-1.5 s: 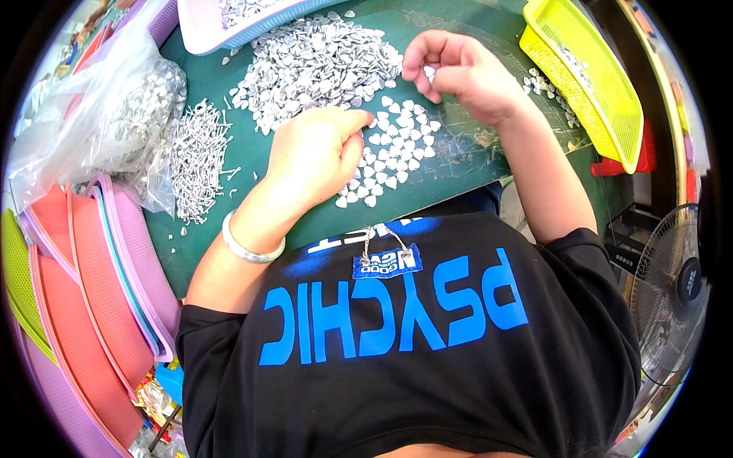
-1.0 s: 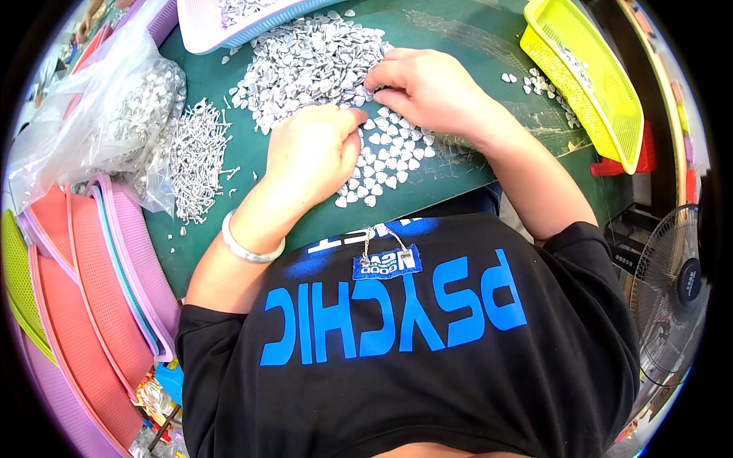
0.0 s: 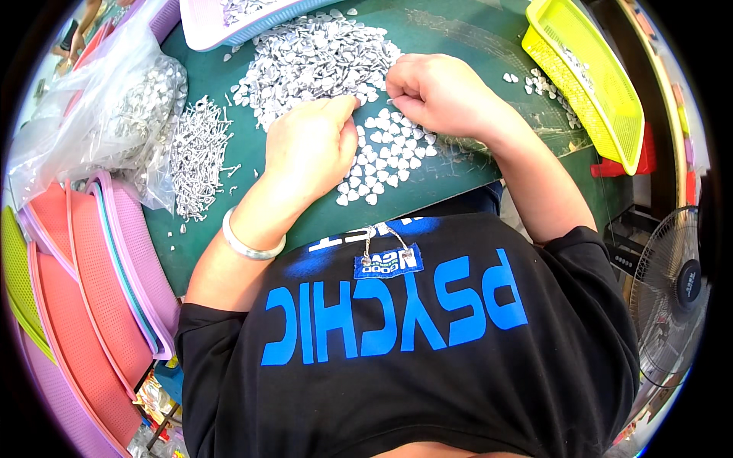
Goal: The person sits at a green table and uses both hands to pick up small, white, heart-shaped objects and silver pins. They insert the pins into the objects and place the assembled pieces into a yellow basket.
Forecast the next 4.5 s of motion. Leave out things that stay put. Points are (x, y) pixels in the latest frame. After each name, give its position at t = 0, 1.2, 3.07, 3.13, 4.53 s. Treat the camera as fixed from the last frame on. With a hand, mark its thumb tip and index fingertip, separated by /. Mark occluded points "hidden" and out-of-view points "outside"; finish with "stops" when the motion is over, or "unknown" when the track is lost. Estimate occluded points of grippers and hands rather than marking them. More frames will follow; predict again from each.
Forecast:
left hand: (347, 120)/(356, 104) (350, 126)/(359, 113) (329, 117)/(331, 112) (325, 115)/(329, 107) (341, 125)/(355, 109)
right hand: (404, 100)/(399, 98) (385, 89)/(376, 85) (361, 107)/(359, 107) (362, 104)/(360, 105) (420, 81)/(406, 75)

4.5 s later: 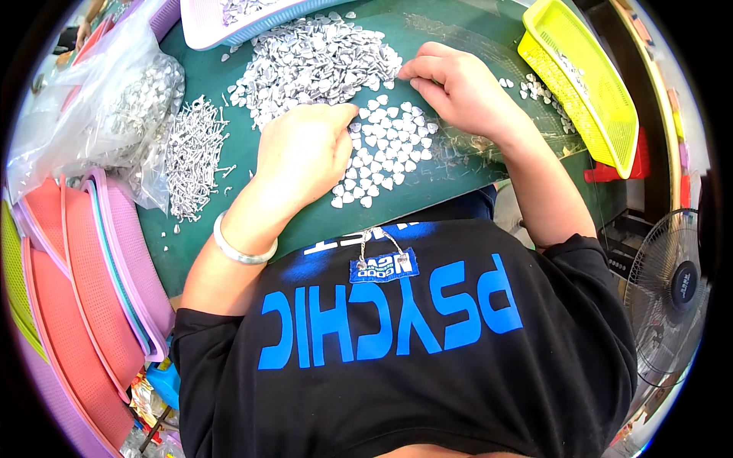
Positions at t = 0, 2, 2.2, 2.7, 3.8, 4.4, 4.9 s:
left hand: (338, 127)/(352, 111) (348, 118)/(356, 103) (353, 117)/(370, 92) (351, 115)/(364, 98) (349, 122)/(358, 107) (347, 118)/(350, 105) (349, 122)/(362, 104)
right hand: (417, 85)/(403, 78) (400, 111)/(397, 106) (402, 98)/(401, 89) (401, 89)/(401, 89) (391, 93)/(390, 87) (382, 99)/(382, 97) (441, 82)/(425, 78)

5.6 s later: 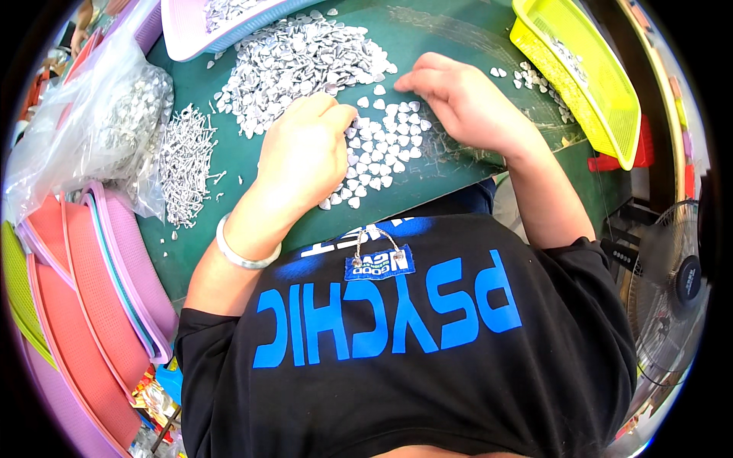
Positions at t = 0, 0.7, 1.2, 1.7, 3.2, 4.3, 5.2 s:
batch of white heart-shaped pieces: (378, 151) (388, 157) (393, 155) (381, 161) stops
small white heart piece: hidden hidden hidden hidden hidden (382, 79) (401, 77)
left hand: (335, 129)/(352, 114) (375, 144)/(384, 114) (384, 149)/(389, 107) (373, 89)/(378, 74) (352, 112)/(367, 102) (350, 99)/(363, 90) (344, 109)/(354, 100)
right hand: (429, 91)/(405, 84) (425, 147)/(397, 125) (417, 106)/(402, 94) (413, 74)/(404, 66) (430, 73)/(407, 69) (396, 80)/(391, 73) (397, 66)/(396, 62)

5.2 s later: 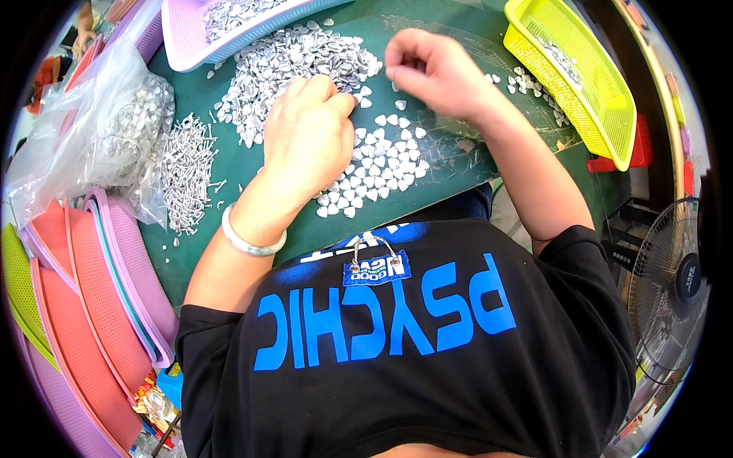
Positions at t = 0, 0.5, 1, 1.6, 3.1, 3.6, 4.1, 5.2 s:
left hand: (341, 119)/(350, 110) (350, 124)/(368, 111) (340, 123)/(351, 105) (340, 128)/(349, 114) (330, 128)/(336, 118) (340, 136)/(356, 116) (340, 133)/(353, 120) (333, 129)/(340, 116)
right hand: (392, 75)/(391, 71) (407, 82)/(396, 77) (403, 90)/(386, 83) (375, 96)/(366, 91) (364, 105)/(356, 99) (379, 96)/(370, 87) (387, 97)/(376, 85) (392, 101)/(379, 96)

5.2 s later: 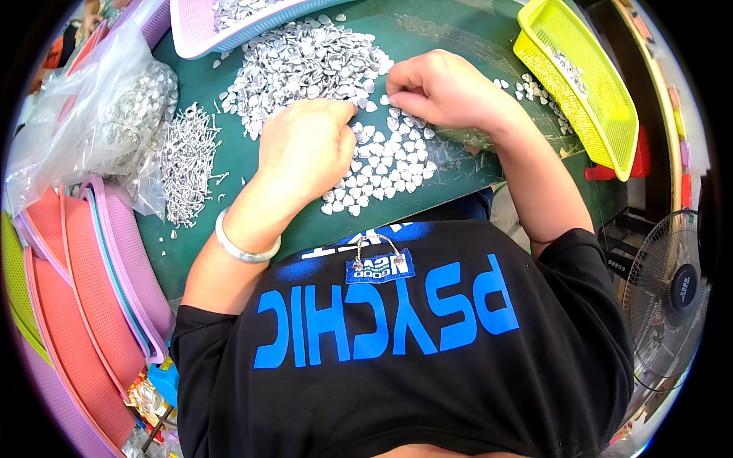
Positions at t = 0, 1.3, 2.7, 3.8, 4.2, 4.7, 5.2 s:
left hand: (341, 124)/(349, 112) (365, 117)/(355, 117) (350, 106)/(348, 99) (348, 130)/(357, 116) (346, 128)/(356, 114) (340, 125)/(346, 113) (345, 129)/(358, 117)
right hand: (402, 100)/(389, 94) (388, 96)/(375, 87) (389, 92)/(381, 91) (368, 93)/(368, 88) (361, 93)/(364, 88) (362, 94)/(361, 88) (380, 93)/(373, 90)

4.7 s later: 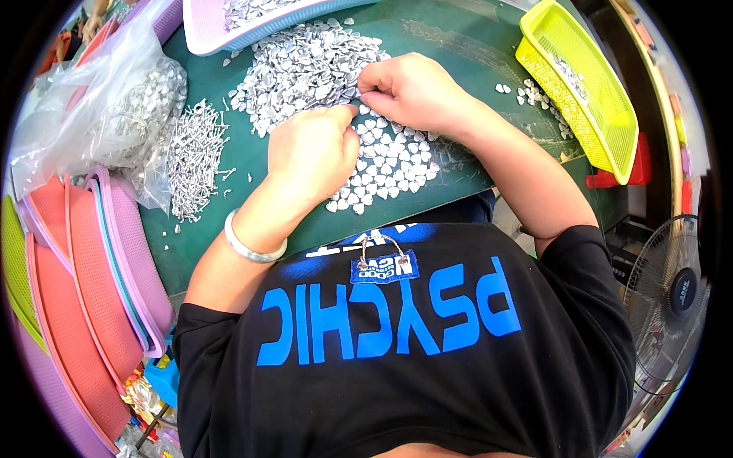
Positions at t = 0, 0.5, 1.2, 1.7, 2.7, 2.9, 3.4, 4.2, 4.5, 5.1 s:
small white heart piece: hidden hidden (401, 44) (385, 92) hidden hidden hidden hidden hidden hidden
left hand: (347, 126)/(353, 115) (352, 130)/(364, 118) (351, 127)/(364, 110) (358, 127)/(370, 108) (369, 122)/(382, 108) (368, 114)/(374, 101) (369, 115)/(374, 102) (375, 104)/(375, 97) (384, 101)/(377, 97) (364, 110)/(369, 101)
right hand: (369, 96)/(368, 90) (387, 96)/(380, 93) (406, 47)/(397, 43) (398, 90)/(382, 83) (413, 79)/(401, 72) (411, 84)/(399, 76) (398, 85)/(394, 80) (410, 82)/(410, 78) (414, 71)/(407, 67) (413, 83)/(410, 77)

